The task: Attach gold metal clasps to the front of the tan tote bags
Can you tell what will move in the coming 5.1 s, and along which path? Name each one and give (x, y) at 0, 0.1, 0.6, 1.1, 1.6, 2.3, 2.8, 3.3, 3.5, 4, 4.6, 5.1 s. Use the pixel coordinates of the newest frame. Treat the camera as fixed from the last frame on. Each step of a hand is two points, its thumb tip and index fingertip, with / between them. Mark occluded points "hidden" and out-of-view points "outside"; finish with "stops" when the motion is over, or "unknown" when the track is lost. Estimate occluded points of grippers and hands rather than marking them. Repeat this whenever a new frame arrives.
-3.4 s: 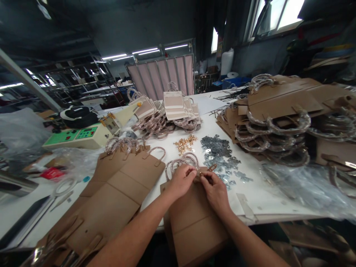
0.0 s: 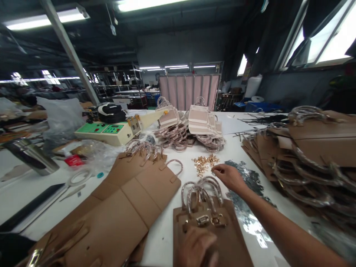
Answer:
tan tote bag with wrapped handles: (208, 245) (208, 245) (208, 245) (208, 245) (208, 245) (208, 245) outside outside (221, 264) (225, 264) (229, 266) (229, 263)
small gold metal clasp: (212, 170) (215, 186) outside outside outside outside (209, 226) (200, 227) (215, 221) (221, 222) (216, 220) (217, 220)
right hand: (215, 173)/(213, 174) (217, 187)/(215, 187) outside outside outside outside (208, 229)/(206, 229) (204, 241)/(200, 232) (217, 226)/(213, 221) (227, 225)/(219, 221) (221, 224)/(215, 221) (222, 226)/(215, 223)

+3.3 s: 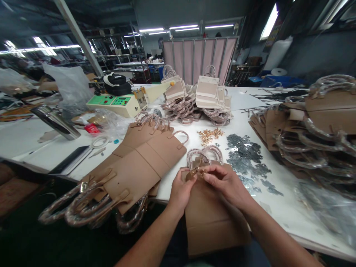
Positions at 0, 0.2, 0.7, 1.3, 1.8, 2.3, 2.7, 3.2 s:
tan tote bag with wrapped handles: (211, 208) (214, 205) (217, 206) (219, 207) (220, 205) (222, 207) stops
small gold metal clasp: (201, 171) (213, 171) (218, 172) (214, 172) (214, 173) stops
left hand: (199, 175)/(192, 170) (196, 171)/(196, 170) (196, 169)/(209, 170) stops
right hand: (204, 178)/(200, 175) (214, 174)/(211, 171) (223, 174)/(216, 172) (217, 175)/(213, 173) (218, 176)/(212, 175) (217, 176)/(212, 176) (215, 176)/(214, 178) (214, 177)/(215, 179)

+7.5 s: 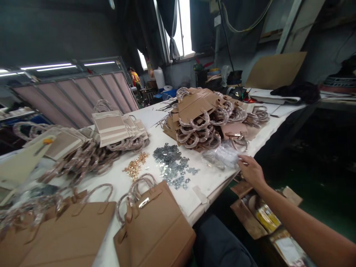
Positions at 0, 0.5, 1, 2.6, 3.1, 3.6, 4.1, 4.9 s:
clear plastic bag: (222, 156) (222, 156) (223, 156) (186, 155) (188, 147) (151, 146) (135, 210) (87, 197)
white tissue paper packet: (226, 156) (226, 156) (226, 156) (192, 161) (198, 166) (198, 169) (193, 171) (198, 181)
right hand: (240, 160)/(239, 157) (230, 157)/(237, 146) (231, 148)/(231, 147) (199, 143)/(197, 143) (191, 136)/(190, 144) (188, 144)/(186, 135) (198, 179)/(194, 174) (194, 166)/(193, 161)

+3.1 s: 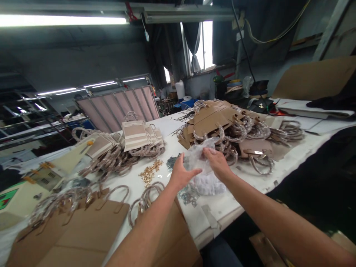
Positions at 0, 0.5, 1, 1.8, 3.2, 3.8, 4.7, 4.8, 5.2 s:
clear plastic bag: (200, 162) (165, 156) (145, 216) (110, 195) (115, 191) stops
white tissue paper packet: (209, 184) (207, 188) (203, 188) (209, 199) (208, 200) (210, 199) (206, 201) (207, 200) (200, 198)
small pink label: (197, 180) (199, 183) (199, 183) (199, 183) (199, 183) (202, 180) (198, 182) (201, 182) (202, 191)
left hand: (202, 166)/(189, 152) (165, 165)/(166, 171) (143, 222)/(145, 231) (96, 220)/(111, 210) (198, 211)/(202, 207) (199, 211)/(202, 206) (195, 216)/(203, 206) (195, 216)/(202, 205) (196, 213)/(199, 199)
right hand: (203, 151)/(202, 159) (198, 160)/(197, 151) (209, 197)/(205, 190) (205, 182)/(206, 176) (208, 189)/(208, 186) (204, 185)/(207, 188) (199, 186)/(199, 185) (201, 181)/(198, 178) (195, 203)/(195, 206)

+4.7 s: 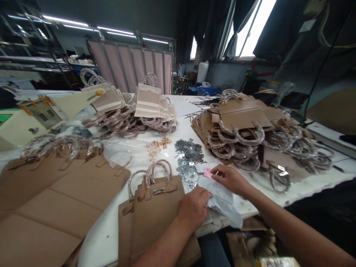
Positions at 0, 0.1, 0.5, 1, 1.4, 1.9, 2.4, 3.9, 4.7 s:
white tissue paper packet: (221, 197) (221, 196) (216, 192) (221, 197) (222, 195) (223, 195) (222, 174) (224, 166) (224, 163)
small pink label: (208, 173) (209, 173) (209, 183) (208, 197) (209, 194) (218, 171) (231, 150) (241, 158) (249, 142)
left hand: (201, 206)/(212, 200) (201, 206)/(211, 198) (202, 203)/(208, 191) (204, 202)/(211, 201) (204, 198)/(211, 196) (214, 172)/(217, 171) (211, 187)/(206, 175) (222, 165)/(216, 160) (211, 169)/(209, 162)
right hand: (212, 178)/(211, 177) (212, 173)/(209, 169) (209, 195)/(207, 198) (208, 170)/(206, 170) (212, 169)/(211, 173) (216, 175)/(210, 171) (226, 154)/(220, 150) (224, 162)/(223, 164) (229, 149)/(227, 148)

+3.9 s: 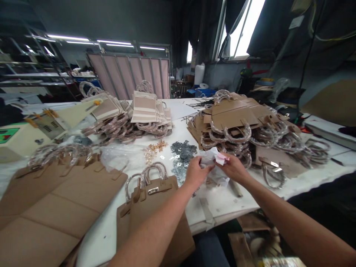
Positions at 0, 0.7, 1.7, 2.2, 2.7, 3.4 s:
white tissue paper packet: (214, 165) (214, 162) (220, 153) (218, 152) (218, 150) (223, 141)
small pink label: (225, 157) (231, 142) (249, 136) (244, 133) (251, 128) (264, 114)
left hand: (212, 165)/(207, 161) (203, 170)/(201, 163) (211, 172)/(206, 165) (209, 164)/(206, 158) (203, 169)/(203, 166) (205, 171)/(206, 167)
right hand: (213, 162)/(213, 164) (217, 148)/(216, 148) (228, 139)/(229, 138) (228, 136)/(230, 135) (228, 132)/(229, 133) (239, 122)/(242, 123)

